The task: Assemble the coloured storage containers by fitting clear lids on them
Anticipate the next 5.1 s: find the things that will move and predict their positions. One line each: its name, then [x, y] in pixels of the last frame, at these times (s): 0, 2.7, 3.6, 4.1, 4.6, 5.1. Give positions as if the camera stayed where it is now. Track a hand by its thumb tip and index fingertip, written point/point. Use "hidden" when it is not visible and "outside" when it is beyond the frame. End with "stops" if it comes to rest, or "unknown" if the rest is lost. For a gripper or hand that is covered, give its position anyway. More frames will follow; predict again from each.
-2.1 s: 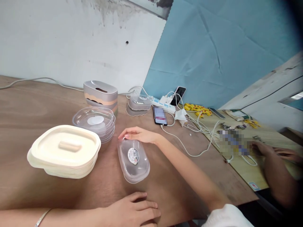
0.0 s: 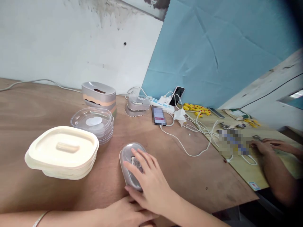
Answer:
purple container with cream base: [133, 166] [141, 124] stops
clear lid with round sticker: [134, 164] hidden [144, 121] stops
purple slotted tray: [99, 91] [97, 89] [136, 152] [128, 164] [126, 166] [126, 166]
left hand: outside/[153, 223] [147, 225]/[158, 213] outside outside outside outside/[152, 226]
right hand: [130, 183]/[125, 161] [103, 95]/[107, 79] [154, 170]/[153, 151] [143, 181]/[143, 165] [127, 151]/[123, 143] [108, 124]/[106, 127]

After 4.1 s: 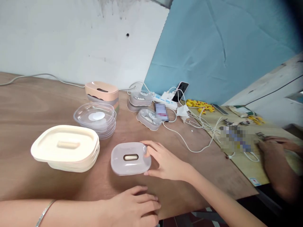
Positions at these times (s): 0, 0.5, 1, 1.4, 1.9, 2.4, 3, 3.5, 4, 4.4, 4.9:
purple slotted tray: [131, 158] [129, 161] [129, 161] [129, 161] [129, 161] [129, 161] [125, 166] [125, 165] [130, 161] [156, 112] [151, 116]
clear lid with round sticker: [95, 115] [95, 115] [96, 115] [132, 144] [135, 156] [131, 158] [126, 164] [126, 163] [130, 159] [157, 110] [152, 113]
left hand: outside/[156, 220] [155, 221]/[154, 218] [155, 222]/[154, 217] outside/[153, 219] [152, 226]/[155, 219] outside/[155, 220] [152, 226]/[153, 219] outside/[154, 219] outside/[156, 219] [154, 222]/[156, 218] [154, 223]/[155, 218]
right hand: [145, 175]/[146, 159] [130, 145]/[126, 138] [111, 119]/[109, 122] [144, 133]/[143, 127] [147, 145]/[147, 144] [142, 153]/[139, 145] [128, 185]/[122, 154] [128, 183]/[124, 154] [136, 180]/[129, 148] [153, 123]/[162, 104] [153, 126]/[163, 111]

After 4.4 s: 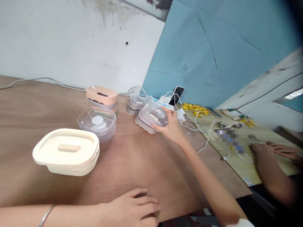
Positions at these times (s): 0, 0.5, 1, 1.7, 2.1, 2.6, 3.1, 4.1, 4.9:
purple container with cream base: [144, 125] [144, 125] [138, 115] [135, 112] stops
purple slotted tray: [154, 116] [150, 119] [139, 108] [136, 104] stops
clear lid with round sticker: [155, 113] [151, 117] [140, 105] [136, 102] stops
cream container base: [66, 148] [66, 148] [66, 148] [66, 148] [68, 148] [105, 177] [121, 172] [121, 172] hidden
pink slotted tray: [102, 95] [102, 95] [102, 95] [102, 95] [102, 95] [102, 95] [102, 95] [130, 163] [125, 174]
left hand: [154, 225]/[156, 221] [154, 225]/[155, 221] [155, 226]/[155, 221] [154, 219]/[159, 211] [155, 219]/[159, 209] [157, 214]/[159, 207] [156, 224]/[156, 216] outside/[154, 221] outside/[154, 221]
right hand: [152, 127]/[160, 108] [151, 130]/[161, 115] [138, 115]/[149, 102] [131, 118]/[134, 107] [88, 164]/[87, 153] [130, 178]/[127, 182] [121, 125]/[118, 115] [144, 183]/[144, 159] [136, 196]/[132, 162]

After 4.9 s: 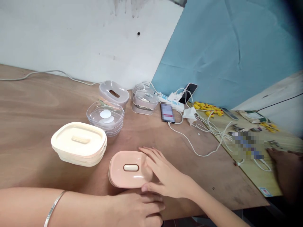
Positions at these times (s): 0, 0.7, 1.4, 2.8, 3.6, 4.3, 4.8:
pink slotted tray: [131, 169] [131, 170] [131, 170] [126, 173] [151, 121] stops
clear lid with round sticker: [106, 113] [105, 113] [127, 165] [126, 170] [151, 117] stops
cream container base: [79, 139] [79, 139] [79, 139] [79, 139] [79, 139] [92, 144] [125, 156]
left hand: [155, 224]/[159, 218] [158, 226]/[160, 218] outside/[160, 220] [148, 219]/[157, 216] [159, 224]/[158, 217] [159, 226]/[159, 218] outside/[157, 219]
right hand: [142, 192]/[139, 159] [123, 121]/[118, 123] [147, 161]/[143, 142] [132, 197]/[121, 160] [137, 141]/[131, 133] [110, 163]/[96, 162] [143, 171]/[136, 175]

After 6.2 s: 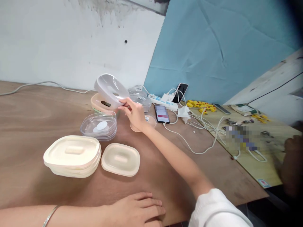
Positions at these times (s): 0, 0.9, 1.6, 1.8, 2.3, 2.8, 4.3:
purple slotted tray: [112, 90] [120, 157] [125, 159] [125, 159] [125, 159] [125, 159] [128, 168]
clear lid with round sticker: [98, 125] [98, 125] [98, 125] [100, 125] [128, 137] [126, 155] [129, 166]
right hand: [121, 107]/[119, 104] [134, 171]/[132, 169] [121, 132]/[111, 125] [123, 125]/[115, 127] [148, 137]/[151, 143] [139, 153]/[139, 146] [133, 184]/[122, 167]

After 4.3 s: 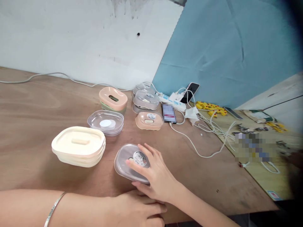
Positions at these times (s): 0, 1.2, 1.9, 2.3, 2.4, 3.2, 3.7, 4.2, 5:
purple slotted tray: [133, 164] [152, 117] stops
clear lid with round sticker: [134, 161] [153, 113] stops
cream container base: [79, 142] [79, 142] [87, 143] [124, 161] [128, 162] [128, 164] [128, 164] hidden hidden
pink slotted tray: [113, 98] [113, 98] [113, 98] [113, 98] [113, 98] [113, 97] [126, 142] [128, 159] [127, 161]
left hand: [157, 226]/[159, 222] [161, 226]/[163, 217] [161, 222]/[164, 214] [160, 225]/[160, 217] outside/[161, 218] [164, 225]/[166, 211] [163, 221]/[163, 218] outside/[159, 222] outside/[159, 223]
right hand: [136, 180]/[127, 162] [155, 126]/[158, 114] [103, 157]/[98, 156] [142, 172]/[141, 174] [143, 168]/[144, 167] [120, 106]/[118, 104] [145, 157]/[138, 152] [145, 172]/[139, 169] [141, 175]/[137, 171]

